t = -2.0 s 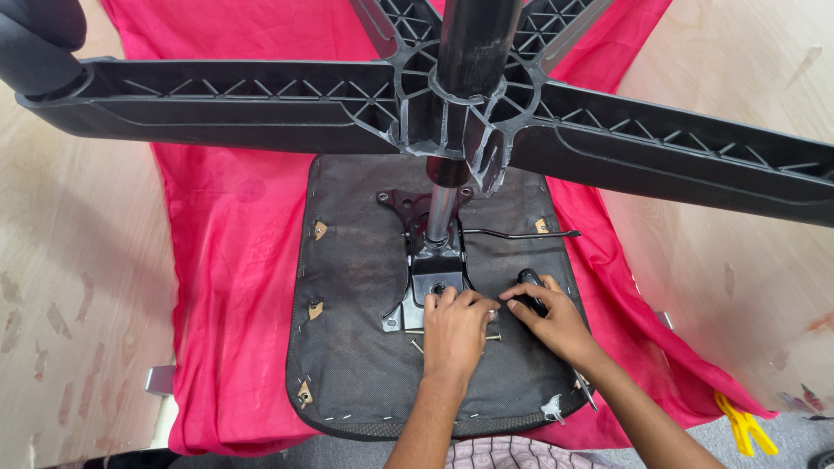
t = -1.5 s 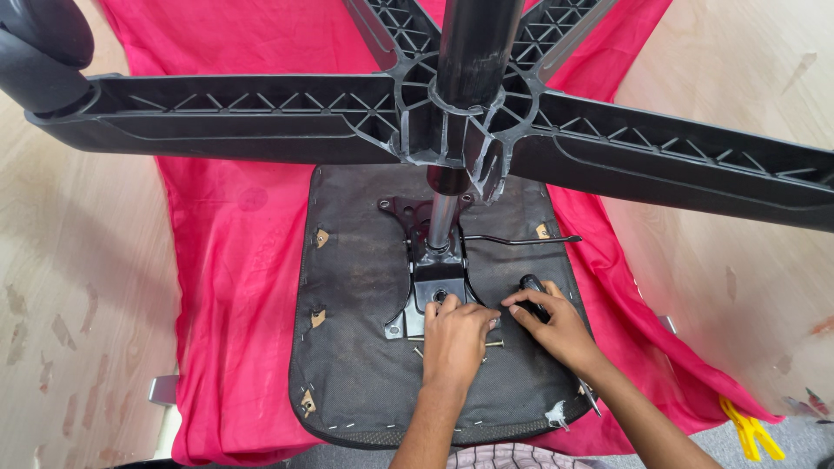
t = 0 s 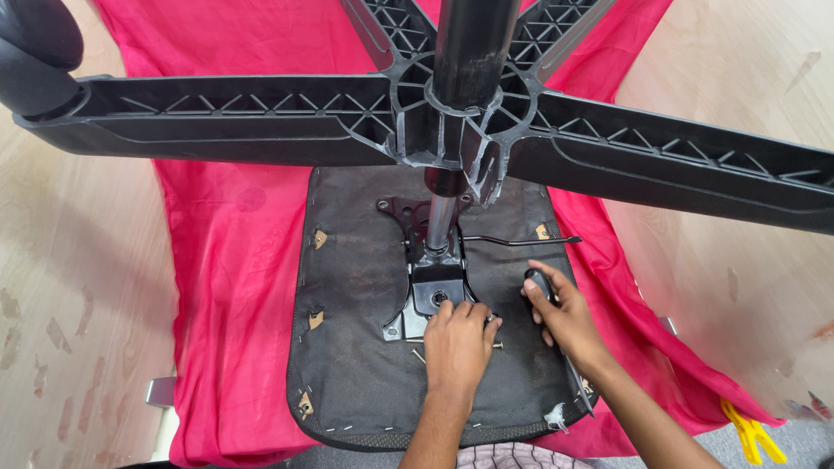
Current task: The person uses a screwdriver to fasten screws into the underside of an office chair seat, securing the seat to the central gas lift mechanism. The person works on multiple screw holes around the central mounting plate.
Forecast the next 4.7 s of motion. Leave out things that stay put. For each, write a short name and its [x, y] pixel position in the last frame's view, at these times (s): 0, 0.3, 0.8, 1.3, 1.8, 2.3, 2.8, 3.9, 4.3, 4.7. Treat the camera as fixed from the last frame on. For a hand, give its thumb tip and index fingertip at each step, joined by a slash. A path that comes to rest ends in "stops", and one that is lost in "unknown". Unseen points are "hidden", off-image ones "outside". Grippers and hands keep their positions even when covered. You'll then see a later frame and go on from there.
black-handled screwdriver: [551, 302] [548, 270] [534, 292] [552, 287] [534, 291] [523, 292] [515, 291] [515, 293] [515, 291] [519, 287]
right hand: [527, 285]/[533, 256] [556, 247]/[564, 225] [536, 276]/[555, 249] [561, 271]/[592, 246] [531, 281]/[556, 250] [528, 283]/[529, 257] [520, 284]/[529, 256] [518, 286]/[531, 256] [520, 287]/[526, 252] [526, 284]/[528, 251]

